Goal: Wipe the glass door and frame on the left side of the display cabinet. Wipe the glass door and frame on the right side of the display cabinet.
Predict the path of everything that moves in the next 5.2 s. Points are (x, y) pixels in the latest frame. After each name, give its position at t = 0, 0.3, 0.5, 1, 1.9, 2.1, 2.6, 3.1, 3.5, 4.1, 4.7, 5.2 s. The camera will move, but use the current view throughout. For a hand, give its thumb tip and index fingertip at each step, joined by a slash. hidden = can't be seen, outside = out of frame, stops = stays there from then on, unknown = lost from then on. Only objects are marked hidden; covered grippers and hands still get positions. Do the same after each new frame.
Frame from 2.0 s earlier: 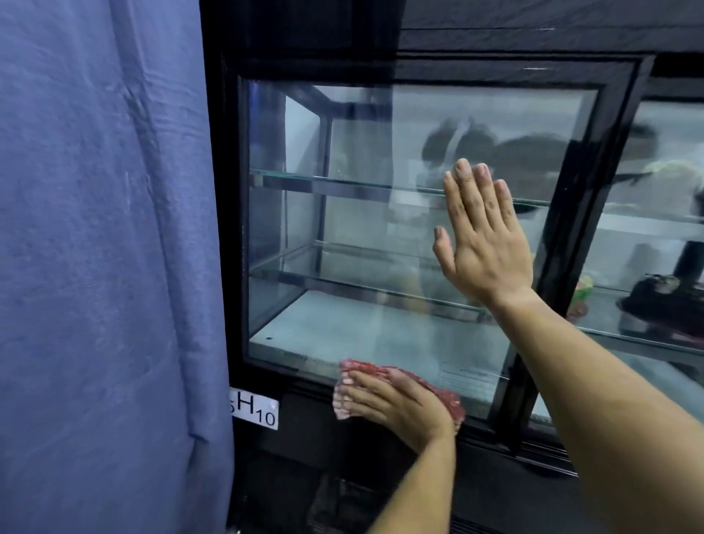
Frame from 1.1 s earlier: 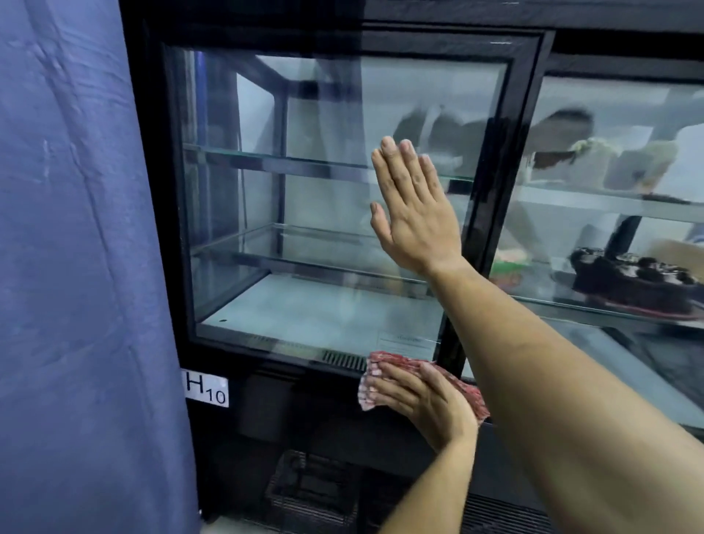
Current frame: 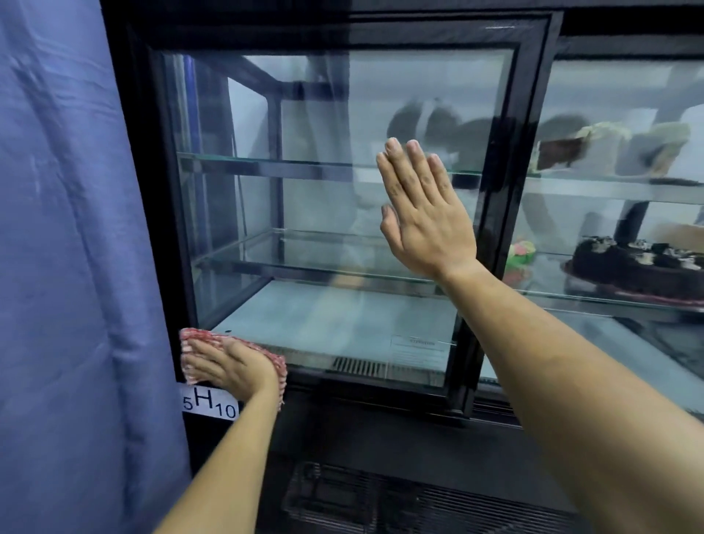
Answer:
red and white checkered cloth: (231, 363) (261, 348) (373, 350) (466, 146) (567, 12) (570, 8) (566, 9) (556, 10) (574, 11) (612, 34) (588, 118) (638, 113)
left hand: (224, 342)/(196, 344) (272, 326)/(238, 315) (403, 342)/(391, 300) (507, 142)/(510, 77) outside outside outside outside outside (517, 2)/outside (517, 13)/outside (520, 41)/outside
right hand: (391, 202)/(392, 150) (392, 203)/(393, 150) (412, 208)/(415, 153) (550, 250)/(584, 210) (546, 247)/(575, 212) (603, 128)/(656, 69) outside outside outside (578, 15)/outside (554, 102)/(584, 37) (611, 82)/(652, 20)

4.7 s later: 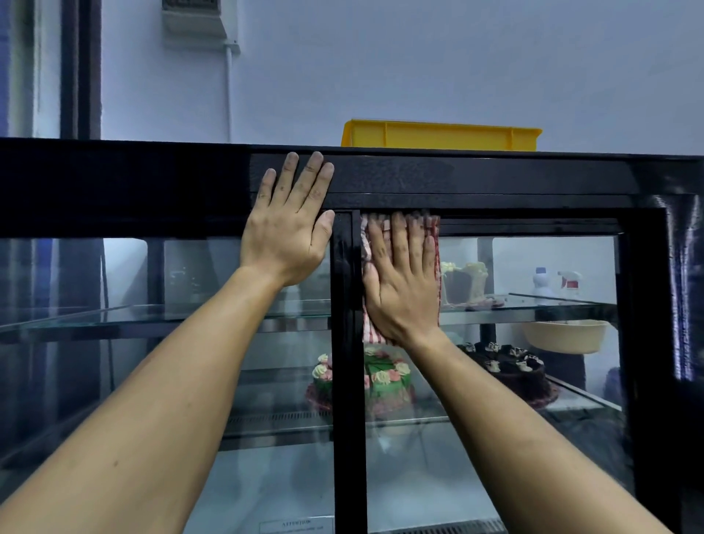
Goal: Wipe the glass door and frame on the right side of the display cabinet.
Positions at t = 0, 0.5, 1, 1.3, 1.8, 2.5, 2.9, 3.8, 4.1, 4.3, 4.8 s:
red and white checkered cloth: (400, 277) (433, 272) (470, 274) (441, 278) (564, 288) (514, 278) (435, 294) (506, 269) (405, 279) (516, 272) (497, 281)
left hand: (326, 211)/(322, 163) (332, 229)/(335, 183) (336, 233)/(336, 185) (349, 247)/(347, 196) (352, 256)/(348, 199) (352, 256)/(359, 211) (350, 255)/(349, 199) (349, 250)/(341, 194) (349, 250)/(341, 196) (350, 253)/(341, 197) (346, 246)/(342, 195)
right hand: (374, 266)/(381, 223) (409, 251)/(422, 213) (447, 256)/(454, 217) (414, 256)/(436, 217) (547, 266)/(570, 238) (489, 258)/(502, 222) (401, 280)/(411, 240) (500, 242)/(536, 222) (375, 269)/(376, 231) (488, 252)/(498, 218) (490, 254)/(528, 238)

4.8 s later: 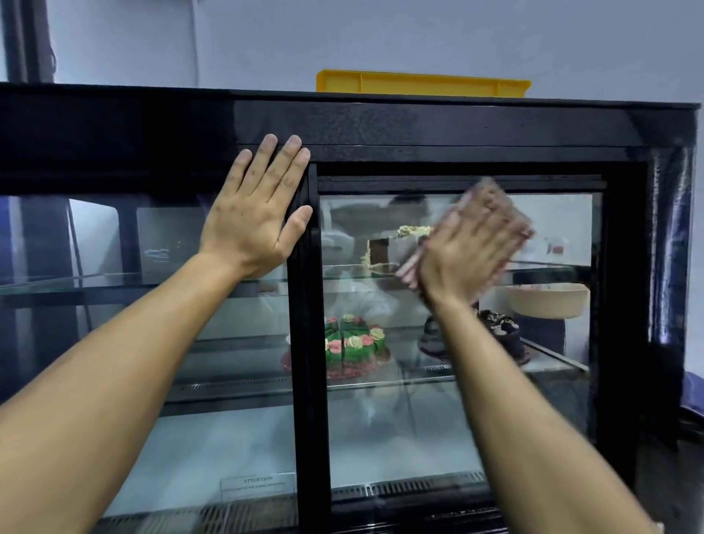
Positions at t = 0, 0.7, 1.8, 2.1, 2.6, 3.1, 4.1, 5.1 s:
red and white checkered cloth: (466, 242) (364, 338) (447, 278) (526, 299) (532, 244) (465, 293) (363, 343) (369, 374)
left hand: (302, 204)/(296, 147) (301, 203)/(297, 148) (315, 230)/(334, 192) (316, 230)/(336, 193) (317, 233)/(329, 204) (320, 233)/(332, 199) stops
right hand: (459, 213)/(501, 195) (332, 321)/(339, 280) (420, 261)/(426, 220) (513, 271)/(547, 248) (508, 221)/(521, 185) (436, 279)/(439, 241) (334, 333)/(341, 291) (338, 356)/(344, 316)

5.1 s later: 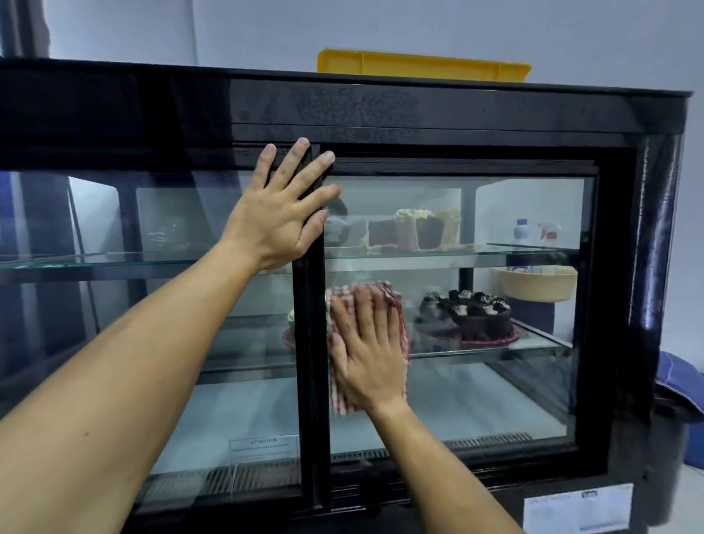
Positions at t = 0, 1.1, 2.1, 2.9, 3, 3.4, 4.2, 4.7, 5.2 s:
red and white checkered cloth: (367, 346) (479, 350) (545, 256) (565, 304) (555, 322) (372, 306) (439, 328) (423, 312) (428, 333)
left hand: (324, 208)/(331, 180) (337, 234)/(360, 210) (337, 238)/(363, 212) (342, 237)/(365, 212) (341, 238)/(363, 213) (338, 230)/(362, 199) (335, 232)/(355, 204) (340, 248)/(366, 217) (361, 264)/(397, 234)
right hand: (338, 329)/(344, 292) (472, 323)/(506, 304) (526, 229)/(547, 198) (560, 283)/(587, 264) (554, 298)/(585, 291) (345, 291)/(357, 252) (424, 310)/(444, 280) (393, 305)/(392, 268) (396, 336)/(388, 300)

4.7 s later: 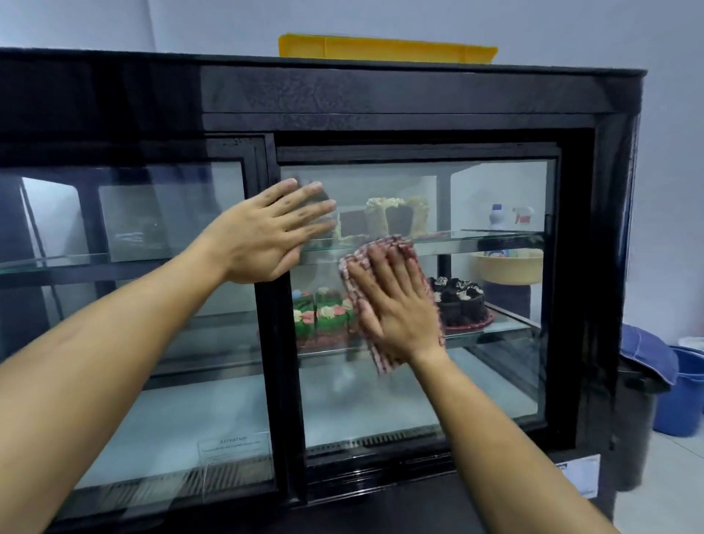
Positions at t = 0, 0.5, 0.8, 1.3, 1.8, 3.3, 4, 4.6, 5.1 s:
red and white checkered cloth: (391, 302) (397, 322) (497, 327) (504, 258) (519, 310) (336, 394) (414, 408) (448, 405) (508, 378)
left hand: (301, 240)/(328, 208) (324, 256)/(360, 223) (325, 257)/(359, 223) (325, 254)/(356, 220) (327, 258)/(361, 222) (335, 267)/(364, 225) (339, 278)/(365, 230) (342, 279)/(367, 232) (347, 282)/(365, 231)
right hand: (361, 296)/(358, 258) (366, 327)/(355, 291) (490, 304)/(527, 281) (488, 235)/(508, 206) (520, 281)/(551, 273) (309, 382)/(317, 346) (386, 389)/(408, 353) (426, 382)/(456, 352) (496, 357)/(536, 335)

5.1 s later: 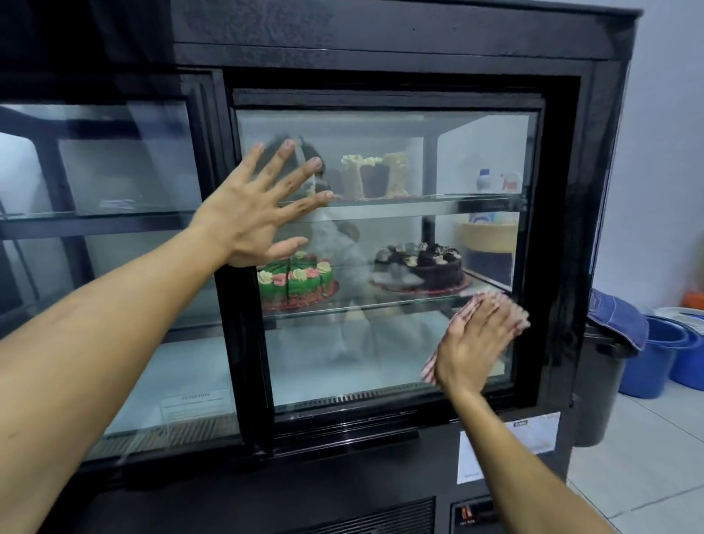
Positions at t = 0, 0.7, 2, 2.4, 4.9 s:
red and white checkered cloth: (475, 339) (487, 351) (437, 345) (305, 395) (454, 368)
left hand: (309, 239)/(329, 184) (324, 249)/(332, 184) (327, 241)/(333, 184) stops
right hand: (465, 319)/(505, 298) (481, 328)/(510, 305) (415, 328)/(446, 298) (277, 394)/(285, 354) (456, 337)/(489, 336)

